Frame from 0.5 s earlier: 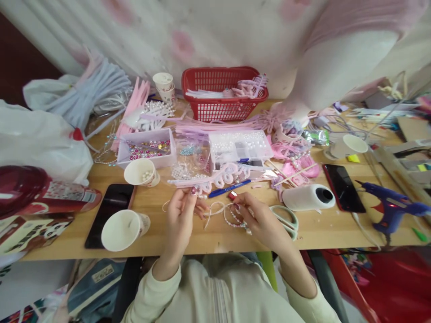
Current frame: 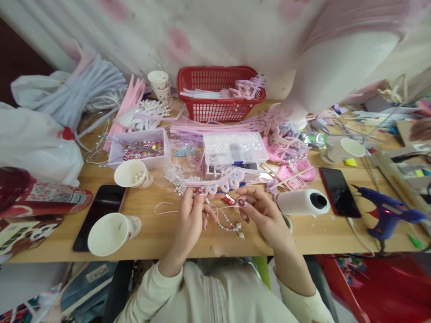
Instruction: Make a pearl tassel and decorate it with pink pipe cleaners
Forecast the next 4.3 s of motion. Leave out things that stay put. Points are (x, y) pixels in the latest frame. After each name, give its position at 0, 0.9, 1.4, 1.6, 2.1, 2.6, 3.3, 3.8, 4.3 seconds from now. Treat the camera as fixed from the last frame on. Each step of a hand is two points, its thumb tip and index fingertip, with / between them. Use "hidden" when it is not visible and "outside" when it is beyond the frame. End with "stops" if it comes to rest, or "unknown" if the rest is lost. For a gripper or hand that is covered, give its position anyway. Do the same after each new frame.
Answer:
looped pink pipe cleaner piece: (217, 182) (197, 167) (231, 168) (246, 179) (239, 169) (214, 163) (264, 186) (257, 185) (216, 169)
short white string: (226, 207) (235, 206) (241, 206) (246, 199) (248, 191) (239, 200) hidden hidden (237, 196)
left hand: (207, 186)/(205, 195) (190, 171)/(186, 188) (232, 185)/(225, 190) (234, 189)/(234, 189) (232, 188)/(237, 187) (216, 184)/(220, 184) (254, 187)/(243, 193) (245, 185)/(236, 193) (224, 191)/(217, 192)
right hand: (240, 199)/(237, 195) (300, 192)/(290, 202) (247, 193)/(243, 196) (258, 194)/(254, 200) (264, 195)/(257, 201) (252, 214)/(253, 228) (264, 187)/(250, 180) (261, 184)/(255, 185) (249, 193)/(243, 187)

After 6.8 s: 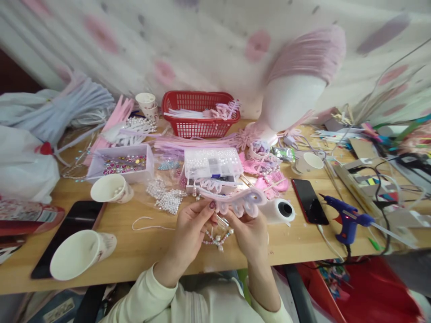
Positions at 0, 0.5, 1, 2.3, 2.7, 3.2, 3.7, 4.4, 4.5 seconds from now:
looped pink pipe cleaner piece: (236, 201) (230, 194) (231, 196) (230, 198) (232, 196) (231, 196) (201, 211) (201, 204) (202, 212)
short white string: (221, 218) (217, 217) (224, 224) hidden (215, 206) (213, 211) hidden hidden hidden
left hand: (220, 204)/(216, 208) (214, 204)/(211, 207) (216, 209)/(214, 210) (212, 205)/(217, 204) (204, 200)/(206, 207) (201, 203)/(203, 206) (201, 212)/(199, 229) (213, 222)/(212, 245) (218, 220)/(206, 246)
right hand: (220, 208)/(223, 205) (225, 209)/(221, 209) (227, 211)/(225, 211) (221, 206)/(220, 208) (223, 207)/(224, 209) (226, 207)/(227, 211) (208, 207)/(212, 222) (210, 222)/(209, 241) (212, 233)/(209, 249)

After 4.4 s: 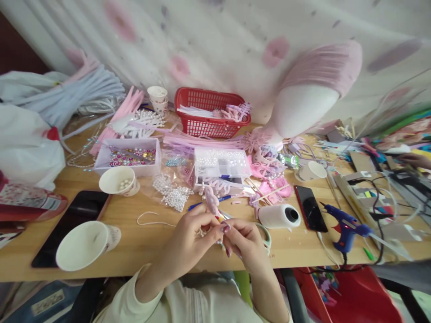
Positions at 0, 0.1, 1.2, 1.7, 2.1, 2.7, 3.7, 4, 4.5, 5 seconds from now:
looped pink pipe cleaner piece: (212, 203) (214, 211) (214, 225) (208, 225) (206, 227) (207, 216) (225, 201) (228, 201) (216, 197) (210, 197)
short white string: hidden hidden hidden hidden (222, 232) (224, 224) hidden hidden (212, 224) (206, 224)
left hand: (226, 222)/(223, 245) (230, 221)/(217, 245) (225, 233)/(225, 231) (221, 234)/(221, 243) (222, 234)/(222, 242) (218, 224)/(221, 234) (212, 216)/(226, 211) (211, 211)/(218, 215) (210, 215)/(202, 234) (206, 217)/(191, 239)
right hand: (223, 222)/(218, 241) (225, 233)/(218, 248) (234, 225)/(234, 245) (230, 231)/(224, 232) (229, 223)/(225, 236) (229, 217)/(226, 232) (225, 214)/(219, 229) (221, 215)/(211, 223) (216, 220)/(207, 222) (213, 225)/(203, 222)

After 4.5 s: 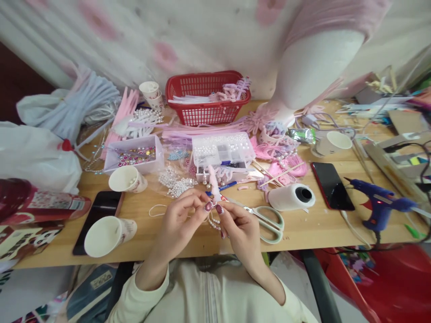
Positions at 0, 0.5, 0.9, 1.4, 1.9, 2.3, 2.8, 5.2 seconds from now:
looped pink pipe cleaner piece: (214, 185) (207, 185) (205, 196) (219, 183) (217, 183) (212, 185) (203, 221) hidden
short white string: (213, 212) (206, 212) (204, 218) (207, 207) (206, 209) (205, 216) (169, 215) hidden
left hand: (209, 203)/(202, 221) (200, 205)/(191, 227) (203, 206)/(192, 223) (204, 200)/(193, 219) (200, 206)/(190, 227) (198, 215)/(190, 238) (176, 191)/(183, 202) (254, 224)/(244, 239)
right hand: (217, 207)/(208, 210) (214, 213)/(205, 210) (209, 220)/(204, 217) (216, 213)/(216, 201) (217, 208)/(211, 204) (214, 209)/(209, 205) (225, 227)/(207, 223) (223, 203)/(216, 200)

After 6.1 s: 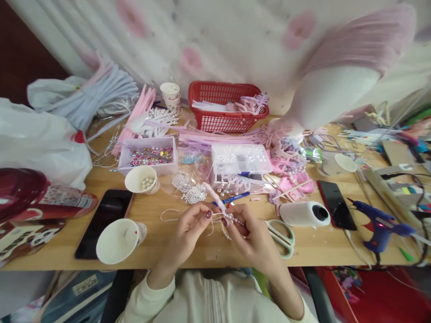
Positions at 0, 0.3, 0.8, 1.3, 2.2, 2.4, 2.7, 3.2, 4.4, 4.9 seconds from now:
looped pink pipe cleaner piece: (217, 199) (229, 193) (239, 196) (266, 198) (236, 245) (238, 257) (255, 272) (308, 257) (267, 278) (252, 243)
short white string: (217, 215) (223, 216) (234, 218) (247, 219) (248, 231) (248, 219) (255, 223) hidden hidden hidden
left hand: (214, 210)/(212, 224) (219, 216)/(218, 229) (230, 219)/(228, 228) (240, 223)/(240, 234) (243, 210)/(243, 223) (249, 193)/(240, 202) (267, 193)/(241, 200) (217, 171)/(209, 187) (261, 251)/(266, 251) (253, 244)/(258, 239)
right hand: (227, 220)/(225, 216) (233, 220)/(229, 220) (248, 215)/(243, 219) (263, 213)/(264, 222) (253, 243)/(245, 248) (256, 245)/(251, 254) (266, 251)/(268, 264) (314, 248)/(293, 252) (265, 245)/(259, 251) (268, 247)/(259, 254)

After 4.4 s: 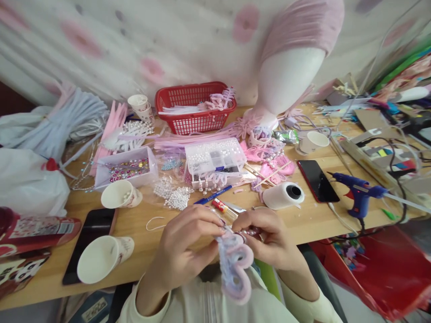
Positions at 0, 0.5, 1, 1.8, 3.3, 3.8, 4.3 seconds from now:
looped pink pipe cleaner piece: (234, 264) (216, 234) (251, 248) (251, 262) (219, 127) (212, 113) (208, 101)
left hand: (226, 239)/(227, 238) (204, 234)/(224, 229) (228, 233)/(222, 243) (221, 213)/(221, 221) (211, 138)/(218, 141) (213, 136)/(209, 144) (210, 136)/(210, 146)

